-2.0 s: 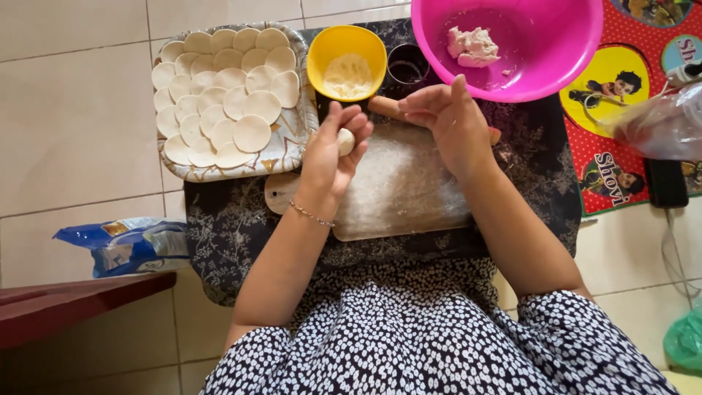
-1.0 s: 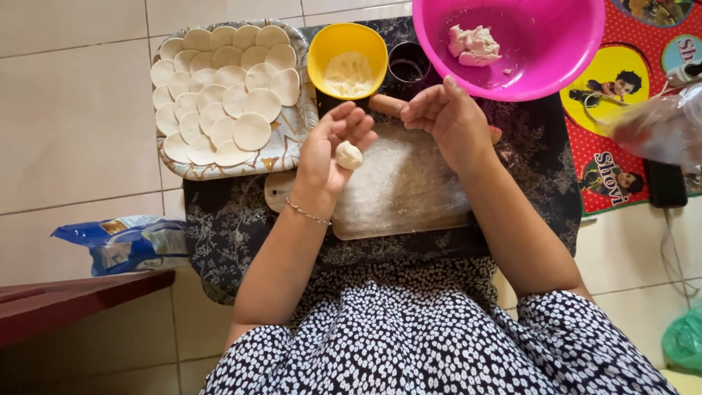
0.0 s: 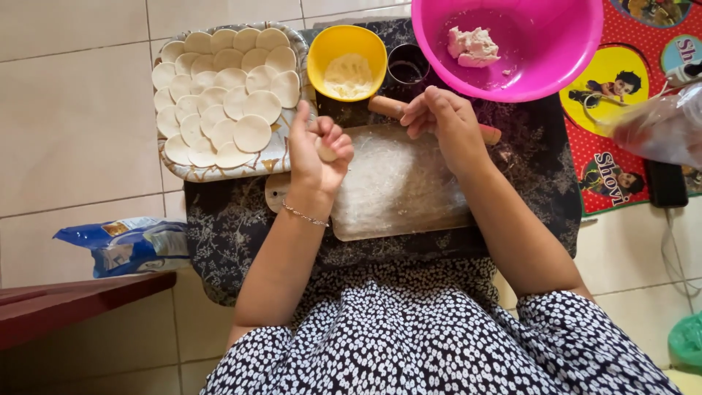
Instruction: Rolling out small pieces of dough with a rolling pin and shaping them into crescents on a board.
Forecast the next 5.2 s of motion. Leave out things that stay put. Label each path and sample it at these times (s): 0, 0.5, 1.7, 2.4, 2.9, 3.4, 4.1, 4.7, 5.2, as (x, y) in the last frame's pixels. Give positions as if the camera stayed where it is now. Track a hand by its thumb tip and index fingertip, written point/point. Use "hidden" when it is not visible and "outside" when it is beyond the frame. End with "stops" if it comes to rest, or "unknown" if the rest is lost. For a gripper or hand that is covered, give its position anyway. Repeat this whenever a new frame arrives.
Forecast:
small ball of white dough: (326, 150) (353, 135) (332, 131) (334, 136) (334, 137) (324, 139) (325, 134) stops
left hand: (296, 101)/(322, 129) (346, 113)/(355, 111) (320, 107)/(338, 105) (320, 112)/(337, 108) (334, 104)/(345, 94) (300, 101)/(333, 117) (292, 100)/(310, 142) (318, 103)/(336, 107) (283, 104)/(302, 145)
right hand: (432, 88)/(409, 108) (438, 87)/(410, 109) (450, 78)/(410, 109) (449, 79)/(410, 108) (441, 83)/(408, 109) (441, 82)/(407, 110) (455, 78)/(409, 110) stops

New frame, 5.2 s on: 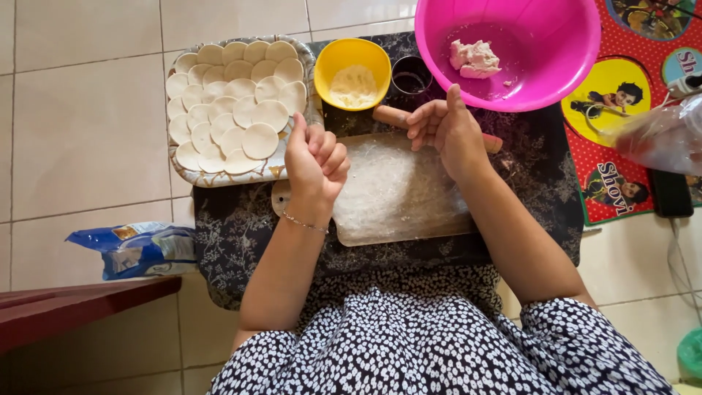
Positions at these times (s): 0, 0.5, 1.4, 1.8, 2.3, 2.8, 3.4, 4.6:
small ball of white dough: (330, 135) (330, 134) (335, 135) (336, 132) (338, 127) (334, 133) (329, 139) (419, 126)
left hand: (289, 112)/(307, 151) (319, 109)/(332, 110) (323, 110)/(339, 117) (293, 108)/(321, 130) (328, 112)/(333, 109) (283, 107)/(308, 142) (324, 109)/(328, 110) (309, 111)/(347, 112)
right hand: (459, 86)/(411, 117) (459, 85)/(412, 113) (454, 87)/(410, 116) (455, 87)/(411, 117) (450, 88)/(411, 115) (453, 87)/(410, 117) (454, 87)/(409, 116) (438, 93)/(399, 113)

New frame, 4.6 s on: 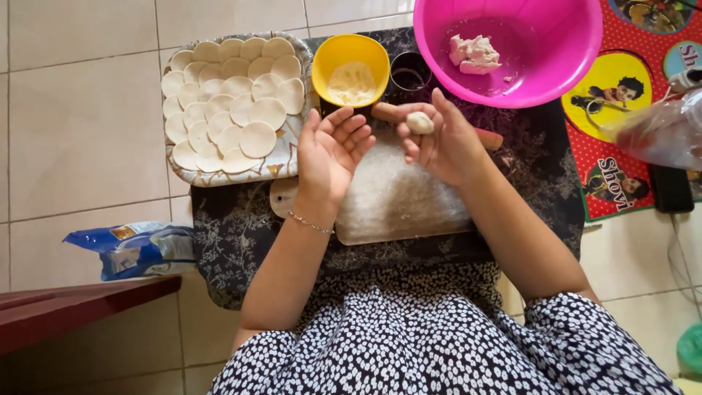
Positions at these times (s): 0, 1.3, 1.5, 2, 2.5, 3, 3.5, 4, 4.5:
small ball of white dough: (419, 123) (416, 129) (416, 130) (425, 123) (434, 117) (442, 118) (451, 120) (443, 126) (449, 123)
right hand: (438, 90)/(398, 110) (466, 78)/(444, 134) (414, 115)/(400, 108) (468, 78)/(454, 135) (442, 94)/(414, 104) (469, 79)/(454, 130) (463, 82)/(442, 102) (466, 78)/(441, 118) (462, 81)/(443, 119)

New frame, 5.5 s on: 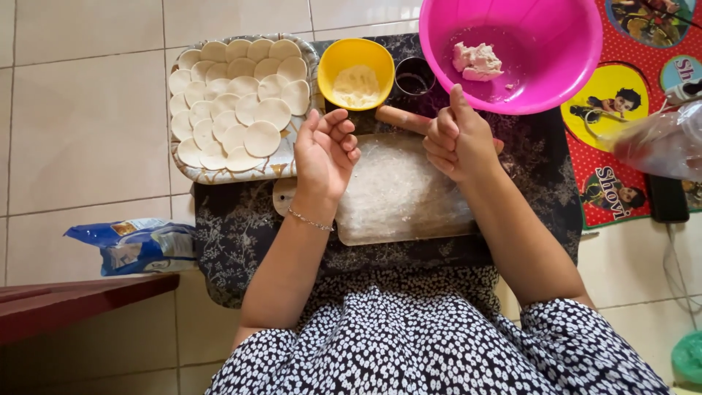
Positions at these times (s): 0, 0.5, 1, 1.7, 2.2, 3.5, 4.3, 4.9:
small ball of white dough: (448, 129) (446, 130) (434, 117) (384, 135) (349, 149) (332, 149) (396, 134) (401, 140)
left hand: (308, 110)/(338, 112) (309, 110)/(338, 112) (308, 110)/(338, 112) (313, 111)/(344, 114) (333, 113)/(355, 127) (315, 110)/(336, 136) (388, 141)/(390, 124) (391, 141)/(395, 134)
right hand: (466, 84)/(458, 133) (459, 86)/(435, 114) (444, 104)/(429, 97) (474, 82)/(459, 127) (470, 98)/(411, 91) (456, 91)/(433, 109) (392, 151)/(408, 142) (397, 141)/(398, 157)

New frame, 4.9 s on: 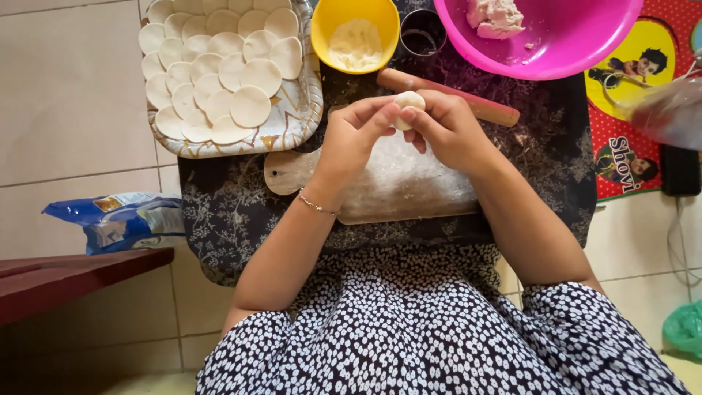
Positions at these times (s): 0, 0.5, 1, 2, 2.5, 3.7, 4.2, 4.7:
small ball of white dough: (408, 108) (411, 116) (426, 140) (430, 137) (442, 131) (415, 117) (430, 133) (429, 138)
left hand: (397, 108)/(401, 100) (407, 113)/(406, 104) (418, 139)/(405, 100) (431, 155)/(415, 112) (384, 104)/(383, 92) (418, 131)/(403, 138) (437, 146)/(427, 142) (434, 157)/(426, 137)
right hand: (403, 108)/(404, 127) (407, 100)/(414, 137) (423, 89)/(425, 126) (446, 84)/(432, 130) (463, 71)/(450, 130) (412, 91)/(407, 101) (431, 80)/(432, 133) (431, 82)/(432, 129)

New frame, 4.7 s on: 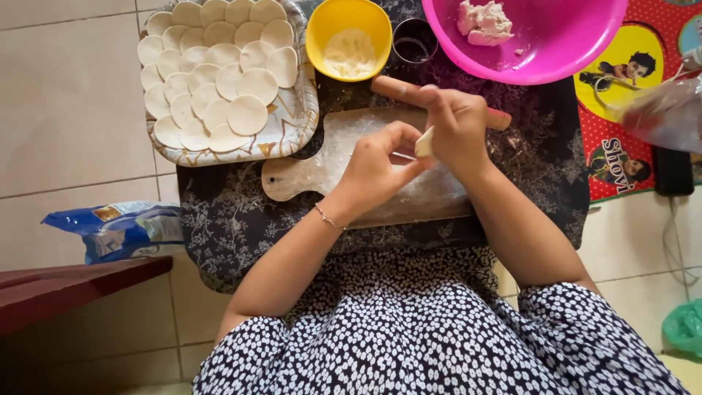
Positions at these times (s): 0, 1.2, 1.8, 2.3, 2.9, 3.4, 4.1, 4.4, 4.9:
left hand: (430, 162)/(422, 143) (421, 157)/(419, 153) (420, 157)/(416, 153) (424, 164)/(424, 148) (416, 158)/(418, 153) (420, 158)/(416, 149) (412, 152)/(409, 148) (422, 156)/(417, 133) (412, 156)/(407, 154)
right hand: (426, 89)/(428, 135) (417, 101)/(436, 139) (422, 98)/(428, 142) (422, 99)/(426, 146) (421, 99)/(428, 138) (402, 107)/(424, 137) (402, 114)/(412, 124) (406, 107)/(433, 136) (395, 123)/(425, 140)

